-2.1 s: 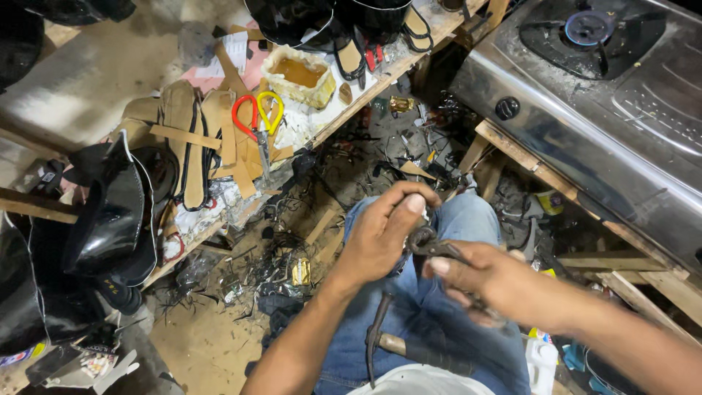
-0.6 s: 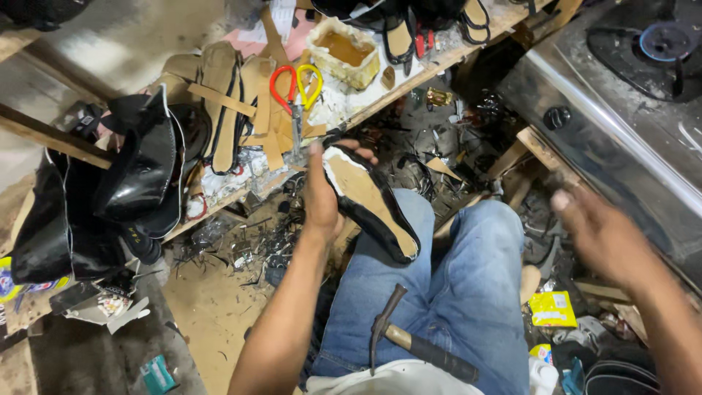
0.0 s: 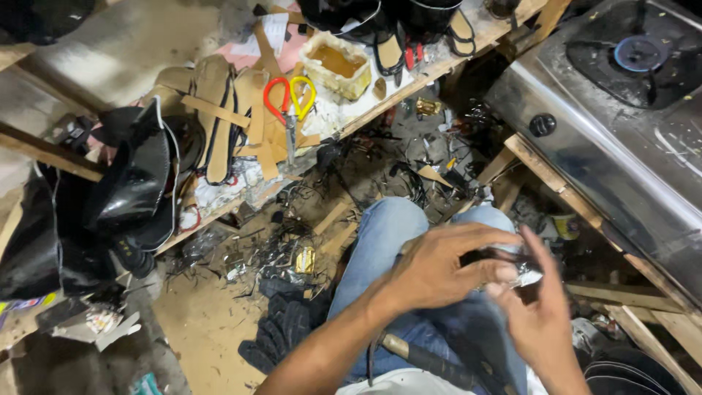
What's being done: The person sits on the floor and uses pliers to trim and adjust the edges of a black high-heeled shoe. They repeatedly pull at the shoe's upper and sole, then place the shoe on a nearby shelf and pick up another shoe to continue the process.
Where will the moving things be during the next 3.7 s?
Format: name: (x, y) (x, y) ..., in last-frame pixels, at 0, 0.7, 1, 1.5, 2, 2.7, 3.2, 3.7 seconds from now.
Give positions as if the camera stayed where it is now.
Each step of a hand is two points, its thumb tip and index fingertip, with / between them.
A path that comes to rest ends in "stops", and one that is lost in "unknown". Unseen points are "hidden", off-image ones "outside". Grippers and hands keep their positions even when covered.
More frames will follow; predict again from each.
metal pliers: (518, 264) (477, 354) stops
black shoe on a last: (499, 267) (441, 275) (438, 273) (449, 282) (449, 282) (452, 263) (453, 262) (468, 234)
tan cardboard strip: (257, 108) (257, 108) (247, 99) (253, 104) (270, 44) (449, 258) (450, 266) (443, 222)
left hand: (497, 282)/(500, 245) (312, 159)/(305, 143) (254, 123)/(252, 110) (248, 111)/(236, 94) (254, 120)/(249, 102) (425, 277)/(418, 231) (418, 254)/(413, 236) (398, 217)/(406, 208)
right hand: (497, 286)/(536, 238) (498, 279)/(500, 261) (480, 281)/(481, 264) (369, 224)/(367, 197) (246, 129)/(242, 85) (487, 270)/(479, 256) (465, 272)/(493, 240) (502, 274)/(495, 260)

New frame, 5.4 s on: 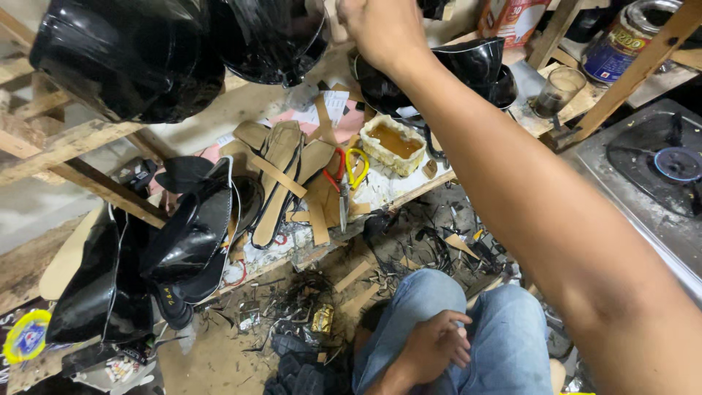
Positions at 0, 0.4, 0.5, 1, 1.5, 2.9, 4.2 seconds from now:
wooden shoe last: hidden (403, 12) (452, 48) (488, 298) outside outside (497, 342)
left hand: (467, 324)/(478, 313) (461, 319)/(470, 307) (456, 311)/(463, 295) (471, 281)/(470, 262) (464, 307)/(469, 317) (465, 303)/(472, 309) (448, 350)/(450, 311)

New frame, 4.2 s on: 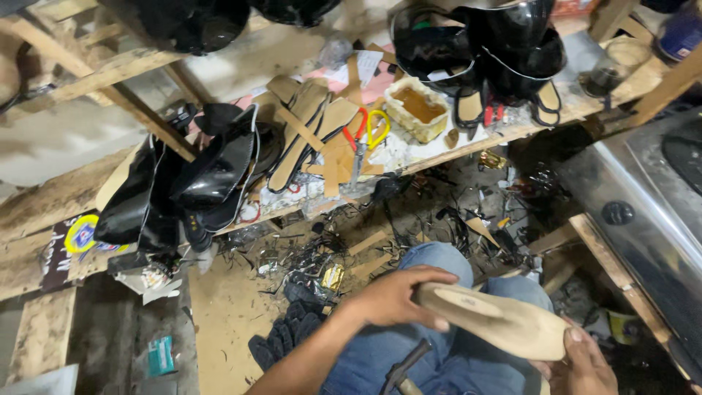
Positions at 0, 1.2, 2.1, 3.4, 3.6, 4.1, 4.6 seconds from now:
wooden shoe last: (494, 319) (482, 321) (453, 308) (406, 306) stops
black shoe upper: (219, 170) (219, 170) (218, 130) (308, 171) (335, 197) (210, 145) (137, 163)
black shoe upper: hidden hidden (247, 186) (223, 134) (180, 166) stops
left hand: (439, 316)/(450, 282) (432, 317)/(434, 271) (213, 200)/(195, 206) (235, 200)/(216, 179) (256, 207)/(277, 183) (256, 156)/(240, 142) (152, 217)/(119, 224)
right hand: (575, 328)/(562, 314) (538, 321)/(541, 319) (477, 300)/(482, 282) (395, 179)/(399, 173) (418, 196)/(416, 191) (407, 231)/(403, 216) (387, 252)/(378, 245)

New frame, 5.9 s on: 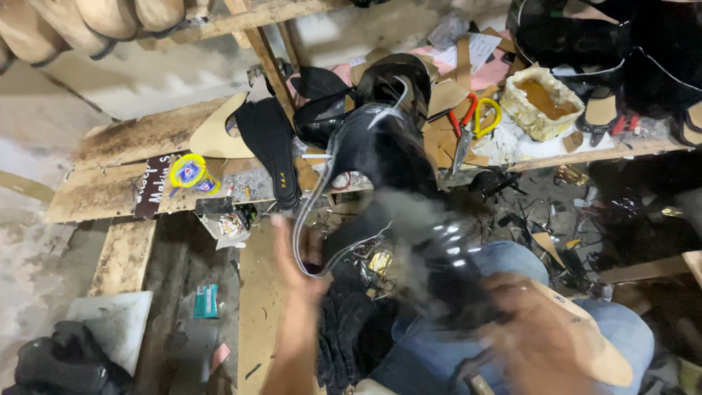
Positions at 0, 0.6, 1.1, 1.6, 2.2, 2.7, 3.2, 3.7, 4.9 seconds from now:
wooden shoe last: (576, 329) (576, 329) (576, 329) (576, 329) (576, 329) (576, 329) (576, 329) (576, 329) (691, 352)
black shoe upper: (393, 86) (393, 86) (393, 86) (393, 86) (393, 86) (393, 86) (438, 77) (417, 97) (417, 97)
black shoe upper: (320, 118) (320, 118) (320, 118) (320, 118) (320, 118) (329, 117) (327, 89) (432, 143) outside
black shoe upper: (433, 258) (524, 184) (399, 85) (412, 87) (415, 81) (425, 85) (495, 59) (499, 63) (499, 63)
black shoe upper: (362, 176) (325, 123) (345, 178) (420, 215) (249, 134) (249, 150) stops
left hand: (273, 226)/(300, 224) (311, 234)/(296, 228) (326, 272)/(314, 266) (346, 275)/(327, 273) (252, 154)/(216, 141) (341, 130)/(322, 104) (309, 142)/(291, 150) (353, 200)/(332, 173) (534, 303)/(545, 271)
right hand: (475, 354)/(497, 320) (565, 260)/(586, 225) (420, 159)/(441, 103) (511, 121)/(504, 120) (431, 129)/(446, 103) (409, 142)/(418, 83) (436, 133)/(452, 105) (503, 137)/(497, 127) outside

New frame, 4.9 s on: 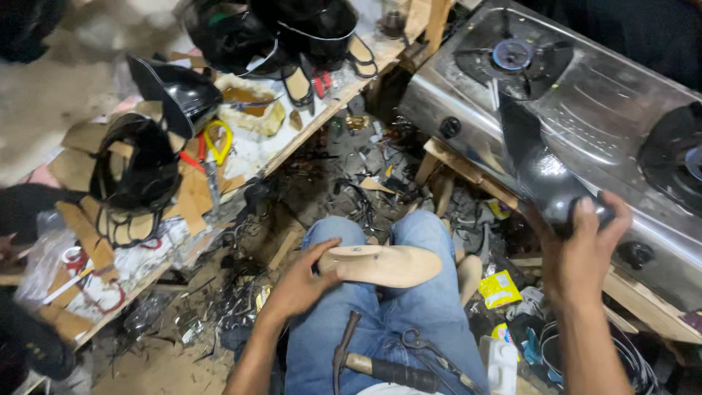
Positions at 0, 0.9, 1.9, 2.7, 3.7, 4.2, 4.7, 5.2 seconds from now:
wooden shoe last: (381, 266) (383, 274) (383, 274) (383, 274) (368, 276) (384, 266) (390, 269) (391, 278)
black shoe upper: (543, 170) (528, 76) (348, 228) (389, 252) (403, 275) (412, 277) (412, 278) (420, 276)
left hand: (341, 267)/(336, 236) (279, 288)/(278, 277) (353, 243)/(356, 217) (317, 248)/(317, 233) (344, 277)/(331, 253) (352, 277)/(336, 252) (349, 277)/(336, 257) (341, 286)/(328, 260)
right hand: (578, 207)/(594, 196) (536, 103)/(575, 94) (412, 270)/(429, 208) (446, 226)/(432, 226) (451, 272)/(439, 266) (466, 274)/(458, 266) (467, 275)/(460, 274) (481, 276)/(475, 273)

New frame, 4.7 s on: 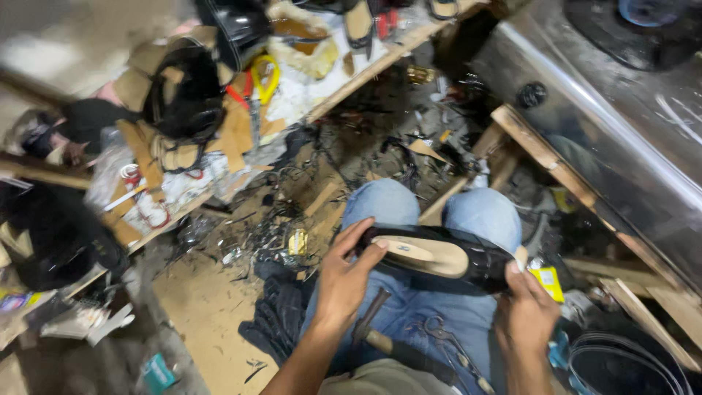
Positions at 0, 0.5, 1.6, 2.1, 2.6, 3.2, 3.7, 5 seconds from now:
metal pliers: (450, 346) (450, 346) (450, 346) (450, 346) (454, 325) (456, 271) hidden (416, 251)
wooden shoe last: (426, 255) (425, 266) (228, 307) hidden (143, 268) (273, 211) hidden hidden
black shoe upper: (450, 261) (459, 259) (418, 229) (365, 217) (350, 191) (353, 169) (375, 184) (374, 238)
left hand: (381, 245)/(372, 221) (371, 252)/(362, 222) (451, 276)/(407, 221) (378, 231)/(363, 187) (313, 167)/(316, 142) (309, 126)/(310, 107) (359, 188)/(352, 153) (389, 258)/(387, 212)
right hand: (514, 268)/(506, 264) (531, 274)/(524, 268) (470, 246)/(495, 211) (407, 259)/(431, 180) (451, 336)/(467, 315) (453, 287)/(457, 279) (472, 297)/(476, 269) (418, 273)/(427, 256)

